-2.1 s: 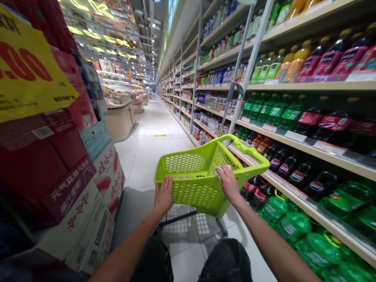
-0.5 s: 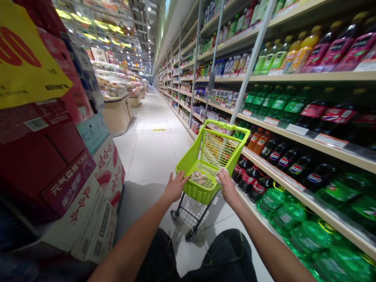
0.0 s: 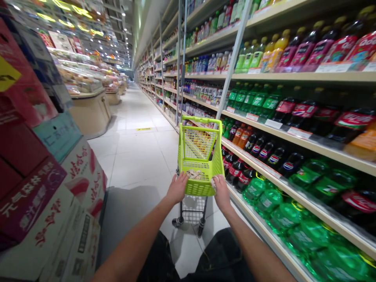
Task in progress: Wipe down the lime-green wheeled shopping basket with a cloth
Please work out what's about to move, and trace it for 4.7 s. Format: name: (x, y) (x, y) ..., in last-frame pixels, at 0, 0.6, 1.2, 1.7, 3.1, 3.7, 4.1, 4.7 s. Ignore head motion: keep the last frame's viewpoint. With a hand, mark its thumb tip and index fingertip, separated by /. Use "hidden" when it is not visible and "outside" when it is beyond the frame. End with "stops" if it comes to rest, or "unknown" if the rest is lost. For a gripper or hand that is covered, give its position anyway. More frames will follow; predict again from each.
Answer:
lime-green wheeled shopping basket: (199, 161) (196, 160) (193, 160) (191, 160) stops
small whitish cloth: (214, 183) (197, 182) (203, 197) (207, 190) (186, 185) (196, 180) (191, 181) (212, 175)
left hand: (181, 187)/(188, 176) (181, 190)/(189, 177) (182, 194)/(190, 179) (180, 196)/(190, 179) (168, 193)/(175, 177) (172, 191)/(180, 178) (177, 190)/(185, 178) (177, 193)/(183, 179)
right hand: (214, 185)/(209, 176) (203, 189)/(197, 183) (204, 199)/(199, 193) (210, 196)/(206, 186) (190, 195)/(184, 187) (201, 183)/(195, 178) (198, 184)/(191, 179) (211, 179)/(206, 173)

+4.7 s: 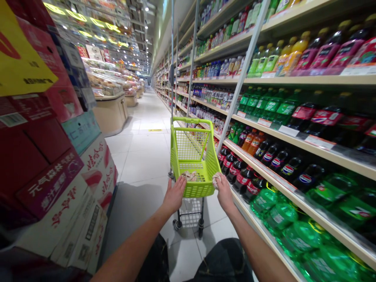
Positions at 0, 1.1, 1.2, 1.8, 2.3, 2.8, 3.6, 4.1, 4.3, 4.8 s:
lime-green wheeled shopping basket: (194, 161) (194, 162) (194, 162) (195, 162) (196, 161) (197, 164) (198, 169) (199, 173) (199, 171) (196, 170)
small whitish cloth: (216, 180) (193, 181) (199, 182) (213, 181) (201, 186) (193, 181) (206, 188) (212, 189) (193, 169) (181, 161)
left hand: (179, 194)/(187, 181) (180, 197)/(187, 182) (179, 197)/(187, 182) (180, 198)/(187, 182) (198, 186)/(201, 182) (194, 188)/(198, 181) (212, 197)/(212, 197) (211, 197)/(215, 191) (192, 173)/(193, 172) (180, 165)/(184, 163)
right hand: (215, 184)/(210, 177) (199, 190)/(193, 184) (202, 189)/(197, 185) (214, 187)/(208, 178) (209, 198)/(206, 179) (209, 196)/(205, 179) (231, 191)/(225, 183) (220, 197)/(216, 192) (229, 195)/(223, 192) (225, 196)/(220, 189)

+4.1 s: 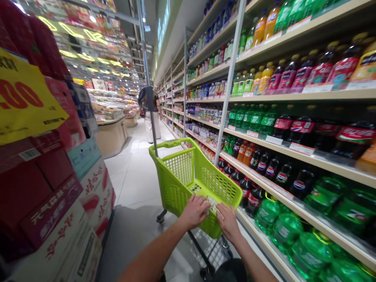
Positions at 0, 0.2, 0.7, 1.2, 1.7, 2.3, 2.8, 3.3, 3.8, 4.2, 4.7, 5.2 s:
lime-green wheeled shopping basket: (195, 188) (195, 186) (192, 185) (191, 184) (193, 185) (191, 185) (192, 186) (195, 184) stops
small whitish cloth: (208, 204) (189, 185) (177, 178) (164, 168) (181, 172) (186, 169) (178, 181) (175, 183) (213, 190) (236, 198) (222, 201) (237, 216)
left hand: (208, 213)/(212, 206) (188, 189)/(190, 188) (176, 182)/(181, 179) (164, 173)/(170, 171) (179, 176)/(183, 170) (164, 168)/(161, 159) (154, 177)/(156, 160) (162, 178)/(159, 162) (171, 187)/(178, 175) (173, 190)/(179, 176) (174, 192)/(179, 176) (176, 193)/(179, 177)
right hand: (218, 212)/(214, 207) (226, 209)/(221, 207) (222, 210)/(217, 203) (227, 202)/(226, 208) (223, 197)/(222, 196) (186, 175)/(185, 168) (180, 184)/(178, 178) (173, 184)/(176, 172) (216, 196)/(211, 185) (237, 202)/(235, 190) (230, 205)/(226, 190) (239, 225)/(234, 209)

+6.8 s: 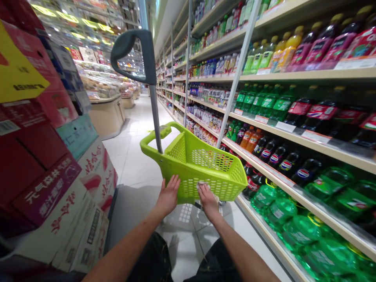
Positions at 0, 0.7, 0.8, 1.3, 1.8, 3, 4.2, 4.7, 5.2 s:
small whitish cloth: (201, 186) (187, 171) (187, 173) (178, 177) (168, 179) (146, 115) (193, 165) (196, 170) (203, 169)
left hand: (173, 195)/(180, 180) (158, 193)/(163, 176) (158, 193)/(163, 176) (153, 196)/(157, 177) (146, 197)/(150, 178) (140, 165)/(148, 147) (155, 170)/(164, 156) (164, 170)/(170, 156) (165, 170)/(171, 156)
right hand: (204, 195)/(197, 188) (188, 184)/(184, 176) (188, 184)/(183, 178) (178, 185)/(172, 180) (164, 185)/(157, 182) (153, 125)/(143, 118) (192, 169)/(189, 163) (195, 175)/(191, 164) (206, 177)/(199, 167)

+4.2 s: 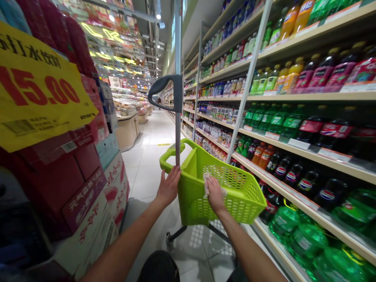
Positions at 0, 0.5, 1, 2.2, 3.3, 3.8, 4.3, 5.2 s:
small whitish cloth: (207, 181) (209, 186) (217, 185) (235, 189) (230, 189) (208, 182) (188, 177) (183, 159)
left hand: (173, 185)/(181, 171) (181, 185)/(186, 172) (181, 185)/(186, 171) (191, 190)/(194, 174) (193, 191)/(194, 175) (192, 193)/(196, 177) (180, 182)/(183, 168) (170, 182)/(176, 165)
right hand: (207, 185)/(203, 178) (209, 192)/(205, 180) (220, 194)/(213, 183) (238, 194)/(236, 185) (236, 194)/(231, 185) (214, 188)/(210, 178) (194, 181)/(189, 171) (188, 168)/(181, 165)

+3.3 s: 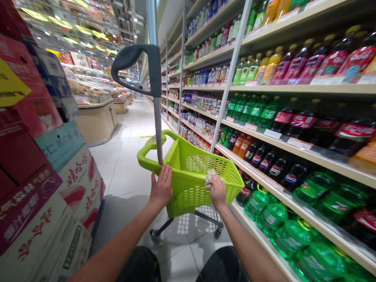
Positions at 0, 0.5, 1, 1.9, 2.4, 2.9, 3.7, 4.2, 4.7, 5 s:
small whitish cloth: (209, 180) (187, 175) (164, 171) (156, 152) (160, 189) (172, 180) (193, 191) (207, 185) (218, 183) (224, 188)
left hand: (169, 186)/(171, 168) (169, 187)/(173, 170) (154, 177)/(158, 162) (143, 178)/(150, 159) (145, 179)/(151, 159) (154, 179)/(155, 161) (178, 191)/(184, 178) (188, 195)/(195, 183) (204, 199)/(211, 188) (209, 202)/(215, 191)
right hand: (214, 184)/(211, 176) (193, 180)/(189, 170) (171, 175)/(166, 164) (162, 161)/(154, 159) (163, 196)/(158, 194) (174, 193)/(169, 190) (195, 199)/(188, 195) (209, 198)/(202, 192) (220, 198)/(213, 190) (227, 202)/(219, 193)

